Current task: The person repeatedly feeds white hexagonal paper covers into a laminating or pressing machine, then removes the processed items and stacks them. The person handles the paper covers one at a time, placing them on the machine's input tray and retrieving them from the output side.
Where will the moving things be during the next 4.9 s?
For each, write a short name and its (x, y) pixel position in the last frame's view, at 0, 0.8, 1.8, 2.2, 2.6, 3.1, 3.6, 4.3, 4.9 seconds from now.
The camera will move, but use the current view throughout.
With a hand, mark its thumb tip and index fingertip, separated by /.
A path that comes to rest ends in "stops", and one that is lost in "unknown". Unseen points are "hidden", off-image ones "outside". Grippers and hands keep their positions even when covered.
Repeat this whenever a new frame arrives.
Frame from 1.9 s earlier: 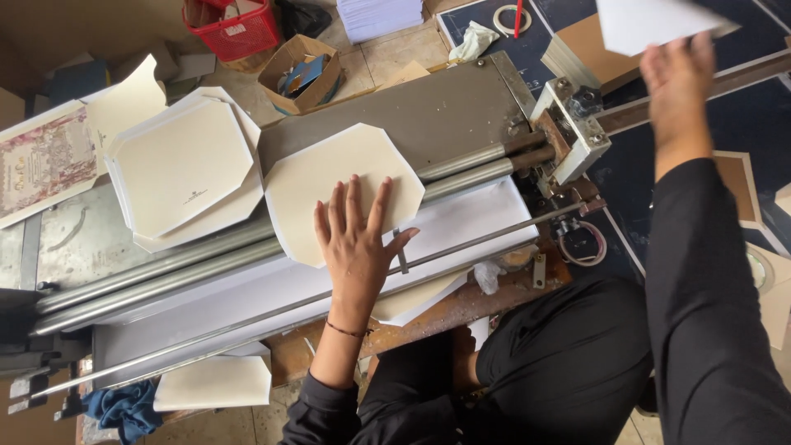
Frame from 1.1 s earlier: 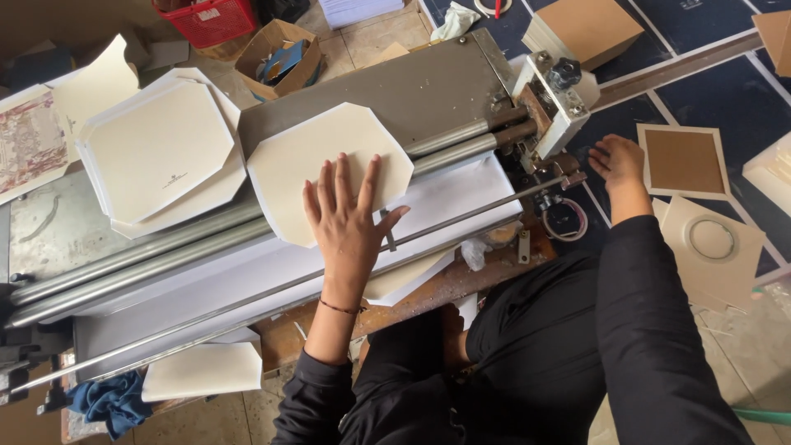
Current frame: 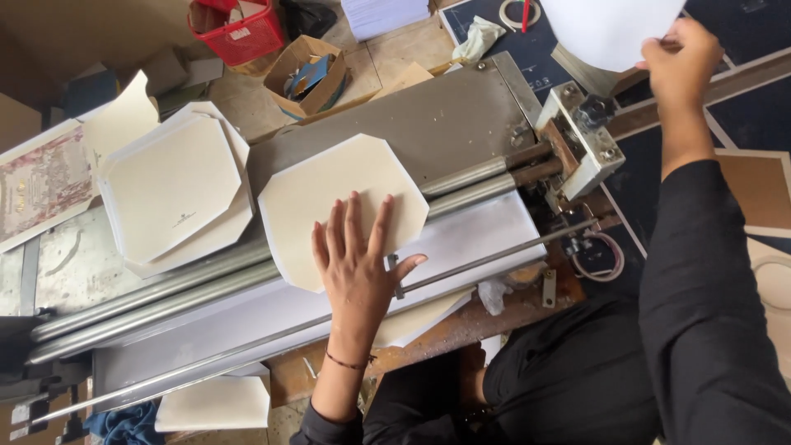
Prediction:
cream and white paper cover: (608, 25) (724, 89) stops
cream and white paper cover: (342, 208) (345, 203) (334, 214) (334, 213) (322, 214) (310, 221) (309, 224) stops
left hand: (429, 257)/(388, 198) (436, 253)/(393, 192) (428, 262)/(386, 200) (428, 268)/(390, 205) (415, 264)/(380, 206) (405, 268)/(367, 210) (402, 267)/(365, 211) (408, 268)/(348, 217) (406, 277)/(351, 216)
right hand: (647, 44)/(653, 48) (653, 88)/(653, 87) (696, 247)/(649, 279) (651, 236)/(603, 261) (636, 239)/(603, 260) (627, 239)/(599, 259) (620, 240)/(596, 260) stops

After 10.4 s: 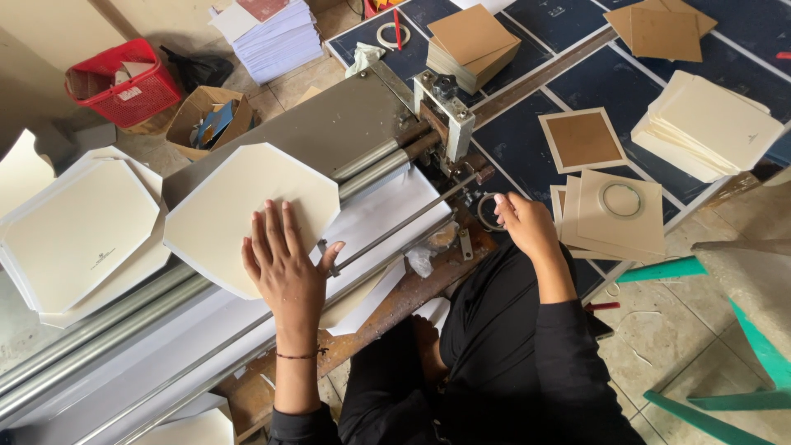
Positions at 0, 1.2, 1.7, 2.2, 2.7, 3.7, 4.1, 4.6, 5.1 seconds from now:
cream and white paper cover: (251, 219) (249, 224) (248, 228) (252, 214) (270, 200) (262, 174) (301, 217) (290, 274) (460, 51)
cream and white paper cover: (79, 232) (79, 232) (79, 232) (79, 232) (79, 232) (79, 232) (79, 232) (104, 225) (95, 220)
left hand: (347, 245)/(286, 204) (347, 253)/(285, 211) (347, 259)/(283, 213) (350, 244)/(282, 199) (365, 229)/(300, 200) (295, 187)/(287, 170) (173, 204)/(123, 197) (185, 228)/(158, 218) (163, 227)/(149, 226)
right hand: (499, 199)/(499, 216) (499, 224)/(511, 232) (501, 283)/(489, 270) (471, 253)/(466, 244) (489, 239)/(483, 237) (463, 238)/(460, 229) (352, 254)/(341, 242) (358, 287)/(357, 292) (547, 81)/(552, 84)

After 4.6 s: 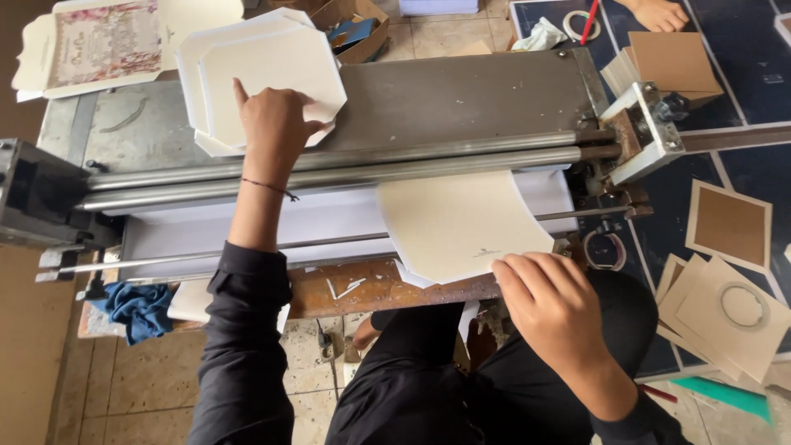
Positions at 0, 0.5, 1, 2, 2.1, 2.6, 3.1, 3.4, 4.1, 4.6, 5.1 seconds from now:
cream and white paper cover: (460, 222) (718, 82) (750, 39) (773, 34) (773, 34) (773, 34) (773, 34) (773, 34) (773, 34) hidden hidden
cream and white paper cover: (272, 87) (270, 79) (272, 73) (266, 74) (266, 74) (268, 70) (353, 52) (426, 65) (454, 143) (463, 212) (595, 192)
cream and white paper cover: hidden hidden hidden hidden hidden hidden (268, 84) (268, 84) (268, 84) (283, 69) (289, 71)
left hand: (330, 123)/(311, 103) (316, 114)/(303, 107) (303, 103)/(300, 108) (292, 133)/(281, 102) (292, 132)/(280, 103) (288, 118)/(279, 104) (341, 77)/(349, 74) (454, 98)/(440, 89) (363, 92)/(353, 79) (306, 131)/(281, 101) (274, 117)/(276, 83)
right hand: (501, 265)/(498, 269) (789, 157)/outside (746, 92)/(746, 94) (638, 242)/(652, 223) (640, 241)/(649, 223) (638, 241)/(633, 228) (635, 243)/(629, 231) (633, 245)/(621, 233) (493, 231)/(498, 213) (466, 262)/(463, 258) (680, 249)/(684, 250)

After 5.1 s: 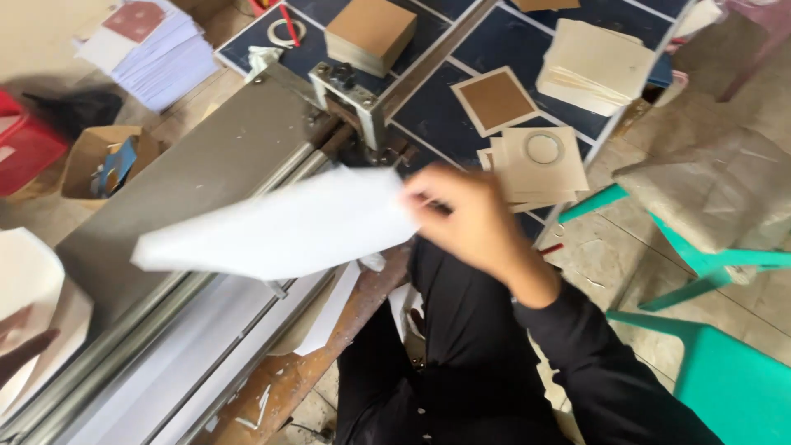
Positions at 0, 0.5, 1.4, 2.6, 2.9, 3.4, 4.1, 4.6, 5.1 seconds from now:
cream and white paper cover: (287, 229) (435, 4) (268, 44) stops
cream and white paper cover: (19, 290) outside outside outside outside outside (164, 212) (214, 246) (235, 298)
left hand: (52, 335)/(29, 302) (26, 327)/(31, 349) (46, 325)/(30, 311) (23, 229)/(22, 212) (33, 290)/(32, 296) (6, 271)/outside (211, 209)/(203, 192) (100, 262)/(25, 258) (93, 291)/(31, 327)
right hand: (406, 198)/(407, 199) (483, 30)/(487, 26) (424, 148)/(426, 127) (420, 211)/(414, 210) (420, 210)/(414, 210) (422, 210)/(418, 210) (413, 208)/(406, 206) (292, 268)/(276, 261) (302, 303)/(299, 306)

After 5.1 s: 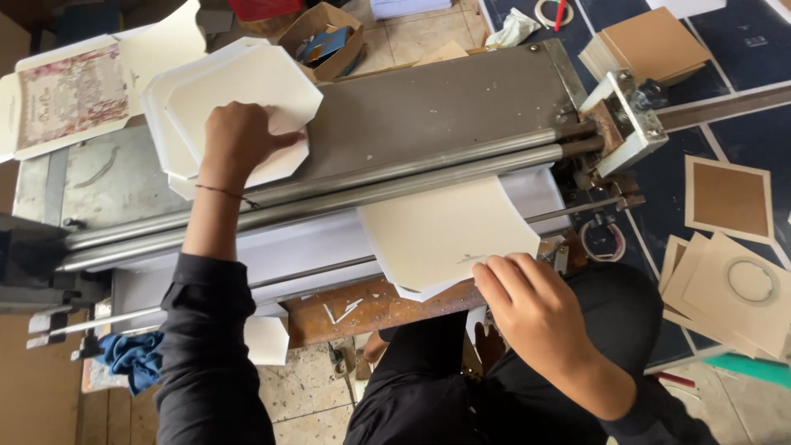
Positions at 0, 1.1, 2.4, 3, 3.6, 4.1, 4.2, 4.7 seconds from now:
cream and white paper cover: (447, 230) (663, 34) (685, 48) stops
cream and white paper cover: (245, 99) (250, 87) (266, 92) (270, 91) (264, 94) (264, 95) (261, 96) (287, 92)
left hand: (305, 140)/(256, 139) (291, 137)/(255, 124) (286, 124)/(268, 129) (290, 122)/(270, 126) (289, 124)/(261, 126) (293, 129)/(271, 132) (292, 128)/(269, 133) (311, 111)/(311, 118)
right hand: (483, 270)/(481, 271) (713, 75)/(707, 79) (634, 225)/(650, 203) (644, 225)/(622, 246) (605, 223)/(589, 251) (598, 223)/(584, 244) stops

